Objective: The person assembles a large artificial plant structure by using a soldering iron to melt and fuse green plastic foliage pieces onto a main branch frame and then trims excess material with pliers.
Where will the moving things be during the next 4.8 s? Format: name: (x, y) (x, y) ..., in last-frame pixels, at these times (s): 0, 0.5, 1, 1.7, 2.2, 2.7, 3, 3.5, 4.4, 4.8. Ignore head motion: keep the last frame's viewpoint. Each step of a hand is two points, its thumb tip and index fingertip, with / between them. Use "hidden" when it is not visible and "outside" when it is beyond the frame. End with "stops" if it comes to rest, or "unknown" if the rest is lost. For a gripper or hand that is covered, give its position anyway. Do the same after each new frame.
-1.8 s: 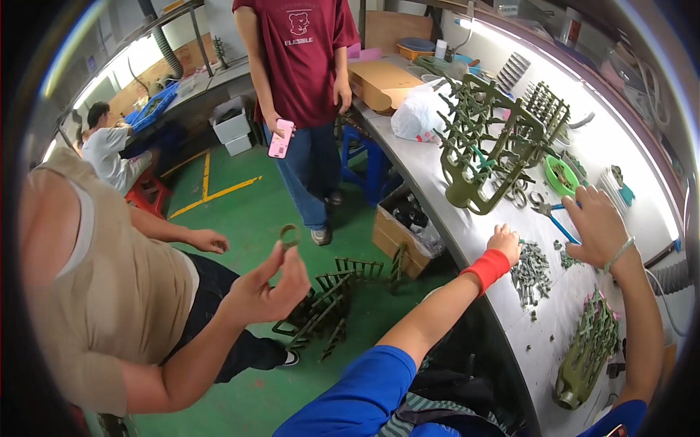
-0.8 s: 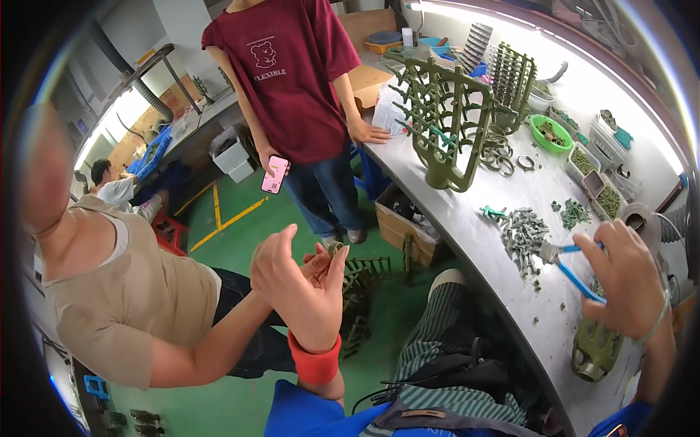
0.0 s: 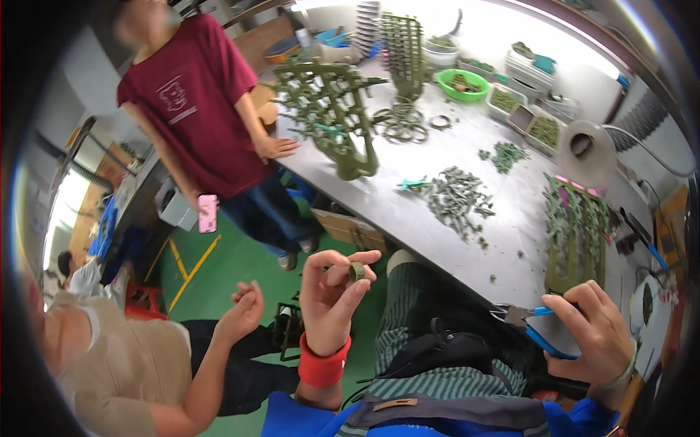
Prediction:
small olive green ring: (357, 272) (420, 261) (425, 269) (424, 276) (427, 278) (428, 281) (439, 295) (445, 306) stops
blue-handled cutting pliers: (530, 322) (533, 330) (529, 329) (525, 326) (524, 323) (525, 315) (507, 267) (493, 263) (481, 276) (479, 282)
left hand: (364, 283)/(344, 259) (431, 259)/(428, 245) (438, 265)/(437, 257) (441, 274)/(440, 265) (448, 271)/(441, 259) (446, 274)/(440, 257) (458, 286)/(451, 265) (461, 294)/(462, 274) (455, 288)/(459, 275) (457, 294)/(457, 272)
right hand: (554, 354)/(554, 299) (550, 363)/(554, 310) (544, 361)/(548, 309) (541, 358)/(544, 307) (540, 355)/(543, 305) (537, 347)/(538, 307) (487, 293)/(495, 274) (472, 288)/(481, 269) (467, 293)/(480, 273) (465, 297)/(479, 275)

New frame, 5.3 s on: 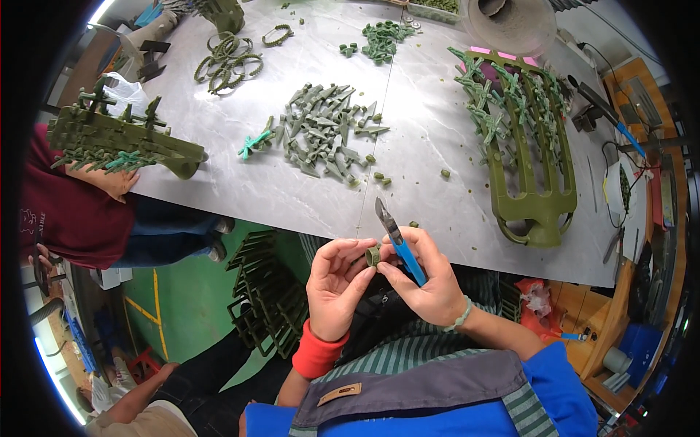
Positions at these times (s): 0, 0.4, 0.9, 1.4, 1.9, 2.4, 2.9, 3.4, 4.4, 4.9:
blue-handled cutting pliers: (397, 238) (394, 253) (403, 244) (402, 244) (400, 249) (396, 254) (395, 255) (394, 255) (393, 256) (391, 260)
left hand: (371, 275)/(353, 241) (369, 275)/(353, 242) (360, 269)/(350, 240) (366, 274)/(357, 241) (366, 275)/(352, 240) (365, 273)/(351, 241) (365, 275)/(349, 241) (367, 275)/(347, 240) (363, 273)/(345, 238) (357, 268)/(347, 240)

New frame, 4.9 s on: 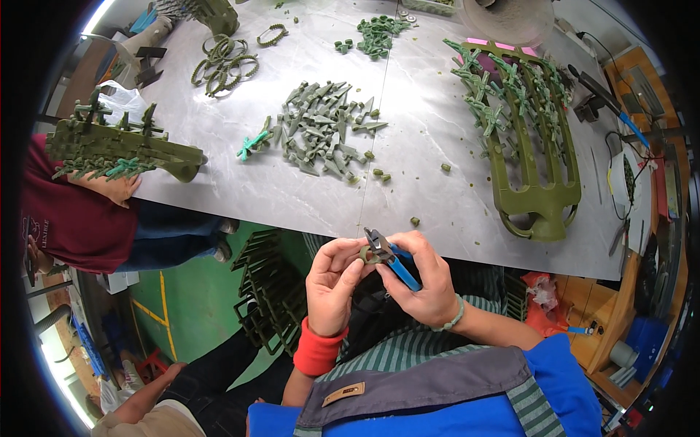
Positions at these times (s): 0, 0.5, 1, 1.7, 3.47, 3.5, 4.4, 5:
small olive green ring: (369, 255) (370, 256) (369, 257) (370, 258) (368, 254) (367, 254) (349, 252) (310, 250)
blue-handled cutting pliers: (392, 258) (396, 249) (396, 249) (396, 249) (402, 224) (403, 224) (406, 224) (414, 216)
left hand: (359, 265)/(348, 238) (359, 267)/(351, 241) (358, 267)/(353, 242) (359, 268)/(350, 241) (369, 270)/(355, 245) (369, 270)/(353, 246) (354, 263)/(333, 235) (290, 256)/(310, 237)
right hand: (384, 269)/(390, 239) (383, 270)/(392, 240) (384, 270)/(393, 239) (382, 268)/(393, 237) (386, 265)/(388, 236) (386, 264)/(389, 235) (392, 261)/(393, 233) (406, 242)/(410, 218)

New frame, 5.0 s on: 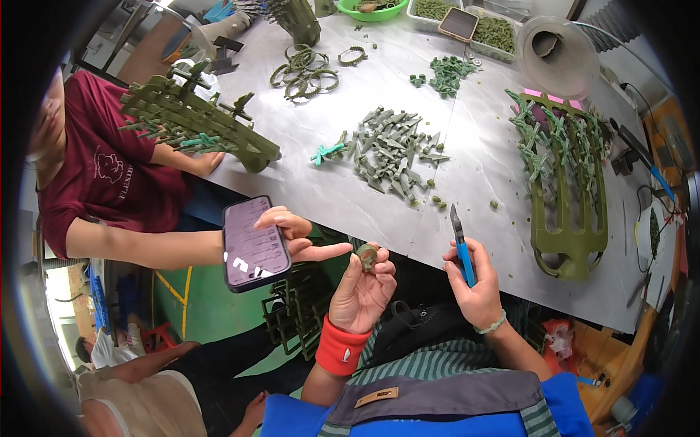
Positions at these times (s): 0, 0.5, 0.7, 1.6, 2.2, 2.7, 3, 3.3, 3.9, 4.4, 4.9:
small olive green ring: (367, 256) (324, 241) (285, 226) hidden hidden hidden hidden hidden hidden hidden hidden
blue-handled cutting pliers: (460, 243) (458, 245) (458, 242) (433, 257) (169, 140) (196, 108) (209, 106) (222, 105) (241, 85) hidden hidden
olive green branch frame with star pieces: (197, 118) (197, 118) (197, 118) (209, 105) (214, 99) (212, 106) (209, 109) (210, 105) (221, 92) (213, 99) (195, 116)
left hand: (348, 257)/(370, 244) (309, 252)/(324, 225) (272, 250)/(290, 218) (294, 142)/(278, 135) (300, 134)/(283, 127) (303, 137)/(288, 129) (302, 138)/(286, 130) (303, 138)/(287, 129) (304, 140)/(289, 129) (299, 142)/(283, 132) (243, 142)/(231, 143)
right hand: (450, 265)/(457, 244) (448, 265)/(454, 246) (448, 264)/(454, 244) (457, 291)/(420, 266) (187, 119)/(160, 120) (189, 87)/(184, 87) (216, 88)/(201, 88) (227, 85)/(203, 93) (252, 74)/(221, 76) (239, 87)/(220, 85) (210, 104)/(214, 98)

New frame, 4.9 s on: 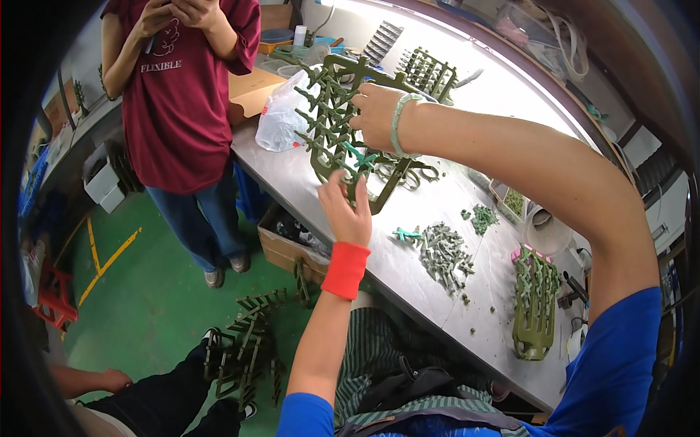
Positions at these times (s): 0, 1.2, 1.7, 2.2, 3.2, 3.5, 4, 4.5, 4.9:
blue-handled cutting pliers: hidden hidden hidden hidden hidden hidden (472, 233) (619, 353) (566, 357)
teal star-shaped foliage piece: (360, 157) (324, 162) (336, 179) (340, 176) (339, 181) (333, 188) (401, 226) (455, 258) (486, 277)
gray-green star-shaped foliage piece: hidden hidden hidden hidden (351, 170) (347, 177) (390, 230) (472, 269) (470, 248)
left hand: (367, 184)/(350, 175) (319, 163)/(332, 162) (351, 173)/(348, 171) (354, 169)/(349, 170) (354, 171)/(349, 176) (346, 174)/(344, 178) (406, 235)/(399, 231) (476, 272)/(468, 264) (474, 243)/(468, 246)
right hand: (388, 140)/(391, 138) (391, 148)/(393, 146) (379, 153)/(381, 149) (387, 160)/(383, 151) (373, 158)/(373, 149) (371, 170)/(374, 167) (481, 236)/(466, 218) (579, 388)/(590, 367) (534, 370)/(545, 363)

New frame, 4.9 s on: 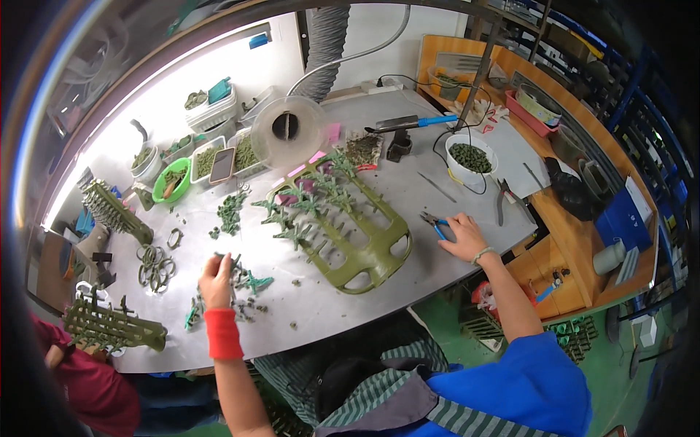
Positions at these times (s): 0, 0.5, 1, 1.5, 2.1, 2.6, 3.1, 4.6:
teal star-shaped foliage piece: (257, 283) (257, 283) (257, 283) (257, 283) (257, 283) (257, 283) (257, 283) (291, 242)
gray-green star-shaped foliage piece: (232, 263) (254, 278) (306, 265) (306, 262) (307, 262) (306, 262) (307, 262) (311, 254)
blue-handled soldering iron: (416, 123) (420, 125) (457, 128) (444, 209) (389, 235) (382, 234) (395, 232) (417, 226)
left hand: (228, 257)/(229, 262) (254, 285)/(257, 284) (293, 265)/(293, 263) (294, 262)/(292, 261) (292, 264)/(290, 263) (294, 261)/(291, 260) (294, 260)/(290, 259) (278, 244)/(280, 237)
right hand: (441, 240)/(448, 219) (447, 106)/(446, 119) (492, 127)/(485, 126) (509, 190)/(500, 190) (437, 219)/(427, 223) (425, 221)/(414, 224) (446, 216)/(435, 218) (474, 208)/(465, 210)

